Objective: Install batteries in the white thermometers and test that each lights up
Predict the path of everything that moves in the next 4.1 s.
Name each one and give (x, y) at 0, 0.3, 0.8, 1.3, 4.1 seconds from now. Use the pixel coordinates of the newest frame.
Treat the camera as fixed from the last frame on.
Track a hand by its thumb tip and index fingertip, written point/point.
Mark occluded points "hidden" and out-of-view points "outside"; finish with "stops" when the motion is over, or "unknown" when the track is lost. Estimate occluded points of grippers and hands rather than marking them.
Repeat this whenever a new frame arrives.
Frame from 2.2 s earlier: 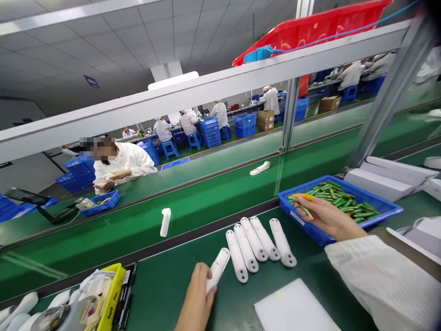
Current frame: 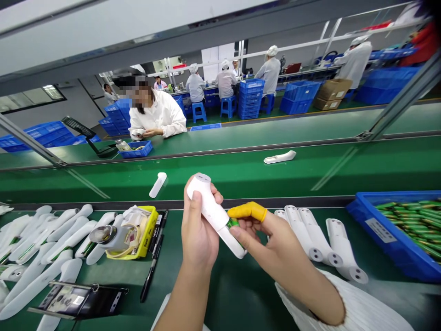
white thermometer: (216, 215) (218, 204) (221, 207) (230, 220) (177, 191)
white thermometer: (280, 158) (280, 158) (280, 158) (280, 158) (251, 243)
left hand: (193, 188)/(199, 178) (181, 194)/(196, 176) (214, 207)/(225, 185) (214, 232)/(234, 203) (229, 189)/(219, 161)
right hand: (229, 230)/(226, 216) (236, 220)/(230, 208) (237, 217)/(226, 213) (234, 228)/(230, 234) unknown

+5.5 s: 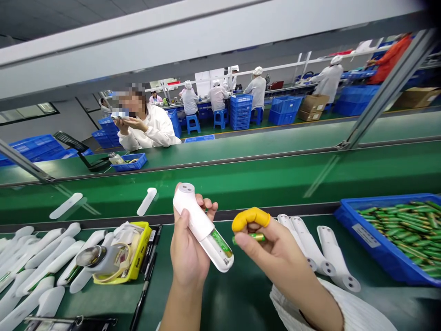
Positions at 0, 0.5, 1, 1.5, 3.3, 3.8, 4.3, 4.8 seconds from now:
white thermometer: (203, 227) (208, 226) (216, 214) (211, 243) (220, 192) (128, 202) stops
white thermometer: (289, 232) (289, 232) (289, 232) (289, 232) (289, 232) (289, 232) (306, 276) (217, 225)
pair of green batteries: hidden hidden hidden hidden hidden (413, 234) (365, 204) (277, 227)
left hand: (185, 205)/(192, 197) (190, 208)/(187, 194) (195, 216)/(201, 191) (196, 252)/(214, 222) (218, 190)/(212, 185) (282, 301)/(279, 272) (257, 270)/(266, 260) (174, 206)/(186, 191)
right hand: (234, 233)/(234, 233) (217, 252)/(216, 229) (233, 229)/(229, 218) (225, 243)/(221, 261) (397, 230)/(390, 238) (419, 229)/(415, 230) (367, 183)/(356, 188) (303, 221)/(286, 224)

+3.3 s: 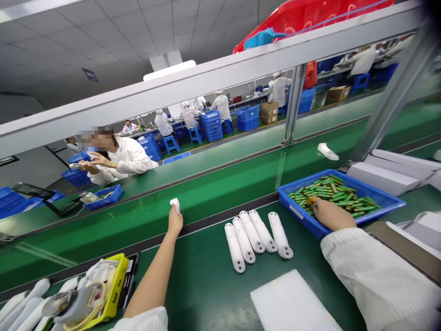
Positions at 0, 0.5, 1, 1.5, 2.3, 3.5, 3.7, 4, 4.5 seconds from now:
white thermometer: (175, 206) (75, 235) stops
white thermometer: (234, 247) (234, 247) (225, 243) (156, 228) (153, 251) (162, 233) (171, 222) (168, 226) (168, 241)
pair of green batteries: hidden (318, 202) (258, 191) (189, 222) (177, 262) hidden hidden hidden hidden
left hand: (186, 204)/(181, 201) (242, 285)/(239, 261) (218, 265)/(227, 254) (123, 226)/(135, 213) (128, 227)/(136, 218) (122, 230)/(141, 214) (145, 221)/(153, 203) (155, 225)/(161, 208) (149, 248)/(169, 226)
right hand: (312, 202)/(311, 209) (318, 197)/(320, 198) (252, 178)/(256, 181) (195, 213)/(199, 218) (168, 268)/(175, 272) (179, 242)/(169, 231) (179, 228)/(179, 222) (172, 234)/(173, 228) (170, 244)/(171, 250)

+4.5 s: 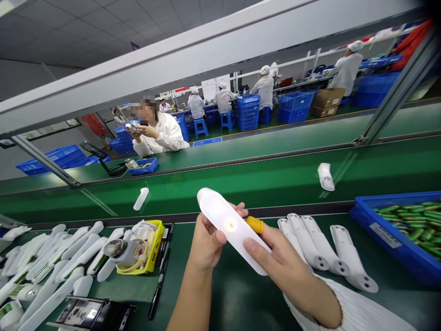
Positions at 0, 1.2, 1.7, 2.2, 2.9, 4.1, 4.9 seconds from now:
white thermometer: (234, 231) (236, 230) (235, 234) (234, 239) (223, 206) (194, 199) (194, 199)
white thermometer: (326, 177) (326, 177) (326, 177) (326, 177) (326, 177) (288, 193) hidden
pair of green batteries: hidden hidden hidden hidden hidden (399, 202) (235, 245)

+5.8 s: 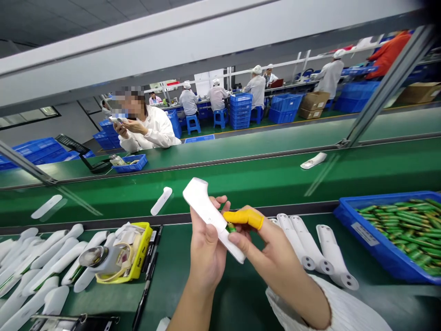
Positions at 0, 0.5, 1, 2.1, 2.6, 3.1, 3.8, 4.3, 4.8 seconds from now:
white thermometer: (214, 220) (210, 219) (209, 236) (231, 241) (227, 234) (239, 221) (194, 198) stops
white thermometer: (314, 161) (314, 161) (314, 161) (314, 161) (314, 161) (314, 161) (314, 161) (335, 137) (291, 216)
left hand: (210, 220)/(212, 202) (205, 216)/(202, 192) (183, 262)/(208, 221) (218, 236)/(233, 211) (266, 244)/(242, 216) (264, 222)/(241, 193) (240, 183)/(237, 174) (245, 169)/(241, 167) (253, 209)/(243, 185)
right hand: (227, 234)/(223, 221) (224, 232)/(216, 219) (225, 247)/(220, 258) (283, 237)/(272, 223) (356, 220)/(346, 215) (369, 226)/(374, 225) (403, 221)/(418, 236) (405, 219)/(421, 234) (412, 198)/(401, 210)

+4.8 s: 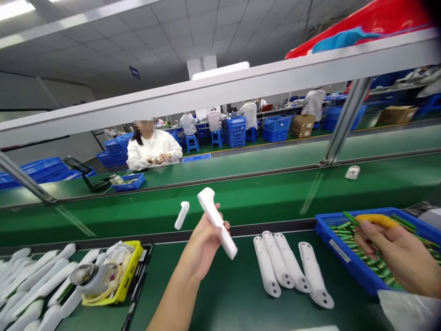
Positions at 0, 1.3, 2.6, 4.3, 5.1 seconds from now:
white thermometer: hidden (154, 240) (168, 238) hidden (190, 244)
pair of green batteries: (354, 223) (201, 260) hidden hidden hidden
left hand: (221, 222)/(218, 202) (171, 226)/(185, 206) (169, 236)/(174, 214) unknown
right hand: (345, 212)/(346, 223) (209, 248)/(210, 241) (206, 256)/(199, 238) unknown

